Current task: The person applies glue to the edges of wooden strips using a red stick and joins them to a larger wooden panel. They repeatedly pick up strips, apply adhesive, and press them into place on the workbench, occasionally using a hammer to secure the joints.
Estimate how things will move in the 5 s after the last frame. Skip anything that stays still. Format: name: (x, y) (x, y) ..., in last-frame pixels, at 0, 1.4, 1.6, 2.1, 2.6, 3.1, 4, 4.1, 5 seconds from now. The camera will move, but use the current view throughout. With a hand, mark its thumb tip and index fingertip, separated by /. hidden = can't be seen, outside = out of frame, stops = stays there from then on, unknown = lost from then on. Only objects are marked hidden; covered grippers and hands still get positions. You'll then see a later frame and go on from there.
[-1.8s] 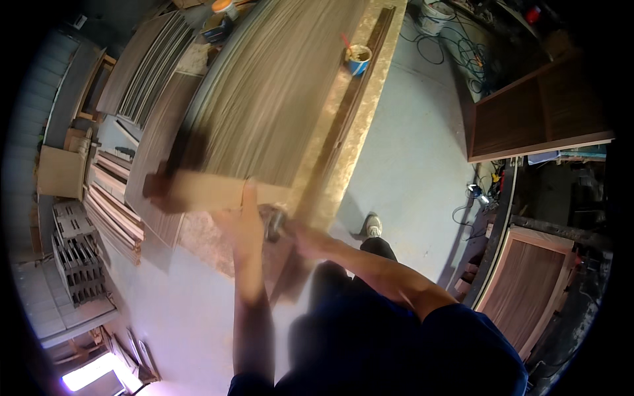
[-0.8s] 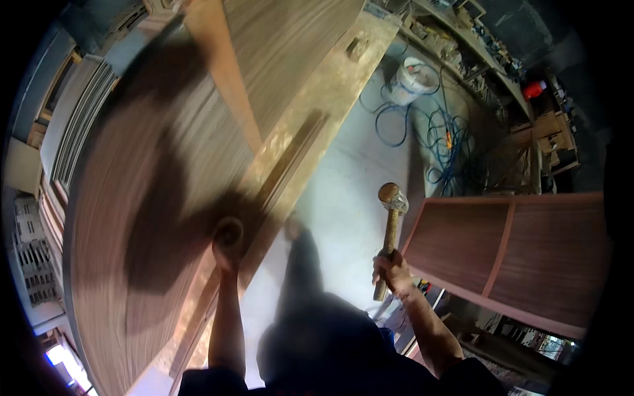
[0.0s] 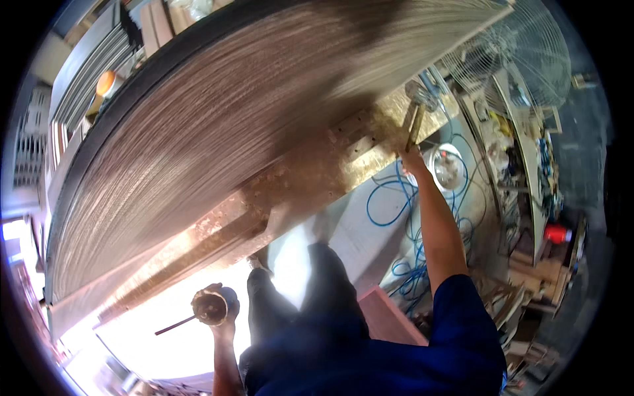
wooden-handled mallet: (416, 111) hidden hidden hidden (329, 216) stops
blue glue cup: (211, 306) (219, 328) (231, 317) (246, 308) (262, 314) (259, 311) (264, 297) (263, 297) (246, 296)
red glue stick: (181, 323) (196, 352) (216, 331) (265, 267) (241, 253) (243, 249) (252, 277) (234, 321) (261, 267)
left hand: (235, 303)/(209, 291) (256, 299)/(225, 295) (267, 291)/(236, 286) (278, 281)/(250, 278) (290, 298)/(268, 293) (287, 297)/(264, 291) (291, 282)/(268, 280) (291, 281)/(267, 279) (278, 276)/(255, 276)
right hand: (395, 146)/(400, 151) (235, 300)/(237, 295) (255, 273)/(254, 268) (302, 207)/(305, 209) (264, 216)/(267, 215) (264, 209)/(273, 209) (291, 227)/(296, 228) (288, 268)/(288, 267) (297, 213)/(301, 215)

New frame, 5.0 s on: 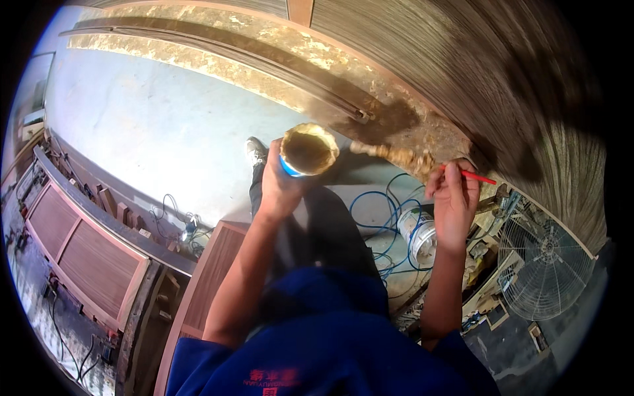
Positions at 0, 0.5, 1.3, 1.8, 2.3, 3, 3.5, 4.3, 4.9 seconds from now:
blue glue cup: (308, 151) (285, 173) (297, 172) (299, 171) (186, 142) (87, 100) (81, 95) (78, 99) (83, 92)
red glue stick: (426, 163) (405, 128) (408, 157) (421, 160) (179, 110) (83, 57) (104, 14) (106, 21) (91, 48)
left hand: (323, 168)/(298, 139) (293, 185)/(281, 159) (300, 187)/(290, 159) (304, 186)/(285, 157) (195, 158)/(170, 132) (89, 109)/(86, 95) (82, 99)/(83, 88) (77, 106)/(81, 90) (81, 101)/(86, 84)
right hand: (451, 163)/(445, 166) (403, 127)/(400, 126) (411, 160)/(409, 156) (425, 164)/(425, 158) (179, 106)/(184, 109) (82, 37)/(85, 43) (102, 12)/(107, 13) (104, 23)/(106, 24) (91, 52)/(89, 50)

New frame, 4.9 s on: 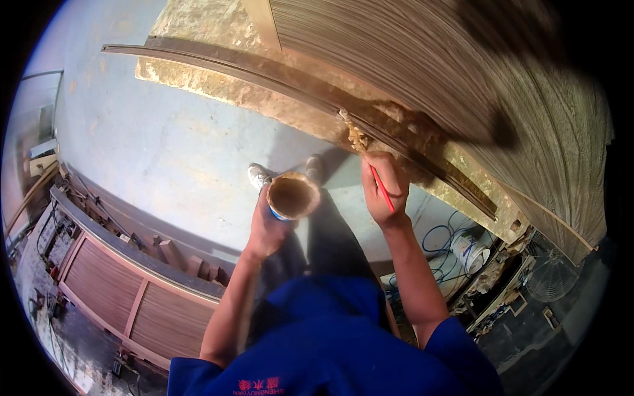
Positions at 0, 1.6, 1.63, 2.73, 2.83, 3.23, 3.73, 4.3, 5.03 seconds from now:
blue glue cup: (292, 197) (106, 108) (105, 107) (95, 114) (94, 116) (93, 107) (97, 101) (95, 104) (93, 107)
red glue stick: (368, 160) (95, 69) (92, 67) (104, 28) (102, 30) (96, 46) (90, 66) stops
left hand: (299, 213)/(290, 183) (109, 121)/(102, 104) (108, 119)/(100, 103) (97, 119)/(94, 108) (96, 121)/(93, 109) (94, 113)/(94, 101) (98, 107)/(99, 95) (96, 110)/(97, 99) (94, 113)/(94, 101)
right hand: (366, 166)/(365, 164) (91, 54)/(97, 54) (88, 54)/(94, 53) (103, 26)/(106, 27) (100, 29)/(104, 31) (96, 45)/(97, 46) (91, 67)/(90, 65) (86, 75)/(84, 73) (87, 70)/(86, 69)

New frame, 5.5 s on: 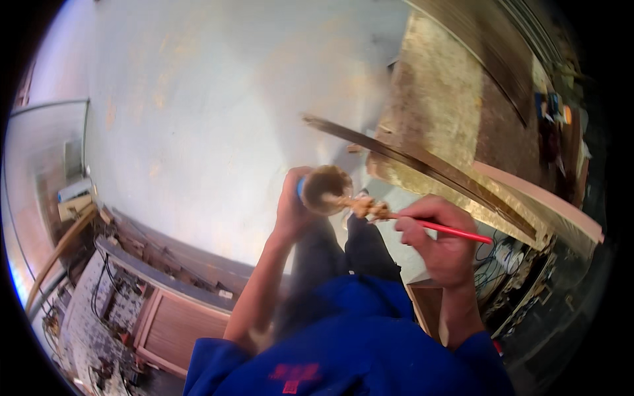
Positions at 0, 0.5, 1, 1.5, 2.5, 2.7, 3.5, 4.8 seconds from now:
blue glue cup: (325, 190) (465, 220) (517, 222) (501, 191) (500, 191) (499, 201) (494, 223) (499, 210)
red glue stick: (401, 218) (534, 259) (586, 266) (606, 223) hidden hidden hidden hidden
left hand: (333, 201)/(316, 173) (463, 234)/(468, 209) (514, 237)/(518, 222) (504, 210)/(505, 188) (502, 210)/(503, 192) (501, 218)/(503, 202) (495, 239)/(499, 221) (498, 229)/(503, 209)
right hand: (406, 217)/(406, 212) (546, 260)/(540, 264) (592, 277)/(591, 273) unknown

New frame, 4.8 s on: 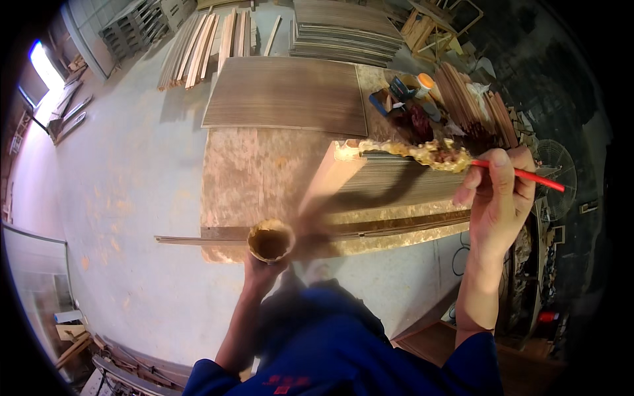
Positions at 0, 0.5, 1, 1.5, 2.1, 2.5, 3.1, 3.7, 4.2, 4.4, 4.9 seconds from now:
blue glue cup: (270, 242) (273, 236) (275, 231) (269, 232) (267, 230) (269, 238) (351, 258) (491, 248) (511, 231) (512, 220) (517, 211)
red glue stick: (460, 160) (446, 175) (444, 190) (420, 91) (431, 93) (440, 100) (486, 243) (533, 259) (545, 223) (547, 213) (547, 202)
left hand: (289, 257)/(281, 238) (290, 250)/(280, 231) (295, 245)/(282, 226) (288, 246)/(276, 227) (288, 244)/(281, 228) (290, 249)/(283, 230) (371, 273)/(355, 238) (491, 260)/(493, 239) (508, 236)/(509, 214) (512, 231)/(510, 208) (520, 219)/(513, 202)
right hand: (500, 155)/(493, 170) (484, 164)/(477, 184) (488, 189)/(484, 196) (445, 62)/(444, 76) (449, 73)/(448, 87) (456, 81)/(454, 91) (503, 234)/(507, 218) (544, 258)/(541, 260) (548, 223)/(548, 223) (556, 209)/(554, 213) (555, 189)/(554, 188)

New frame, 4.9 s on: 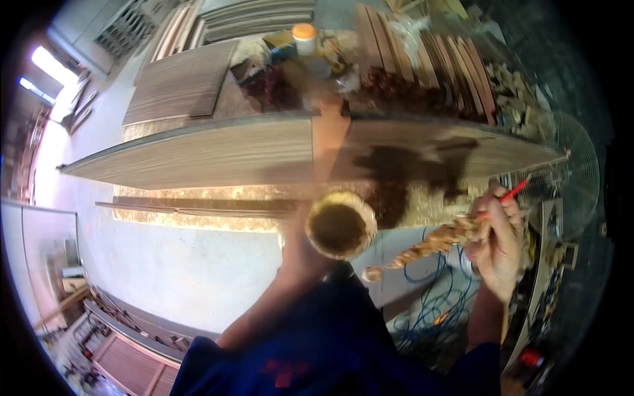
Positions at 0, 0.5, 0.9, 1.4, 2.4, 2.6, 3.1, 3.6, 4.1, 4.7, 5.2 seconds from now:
blue glue cup: (340, 227) (337, 243) (333, 234) (330, 234) (337, 242) (336, 240) (342, 233) (331, 229) (335, 231) (333, 223) (338, 222)
red glue stick: (458, 228) (425, 68) (416, 68) (434, 63) (446, 111) (444, 112) (367, 27) (292, 12) (402, 29) (407, 49) (406, 48)
left hand: (354, 246)/(329, 204) (348, 258)/(324, 218) (344, 253)/(322, 214) (347, 253)/(325, 215) (354, 257)/(327, 223) (353, 253)/(326, 222) (355, 246)/(328, 210) (345, 241)/(320, 210) (351, 245)/(325, 209) (351, 222)/(344, 203) (353, 235)/(335, 202)
right hand: (502, 195)/(494, 190) (458, 44)/(447, 49) (447, 40)/(440, 46) (462, 43)/(455, 48) (486, 111)/(493, 100) (481, 123)/(487, 102) outside outside outside/(425, 5) (434, 23)/(439, 34) (431, 19)/(438, 33)

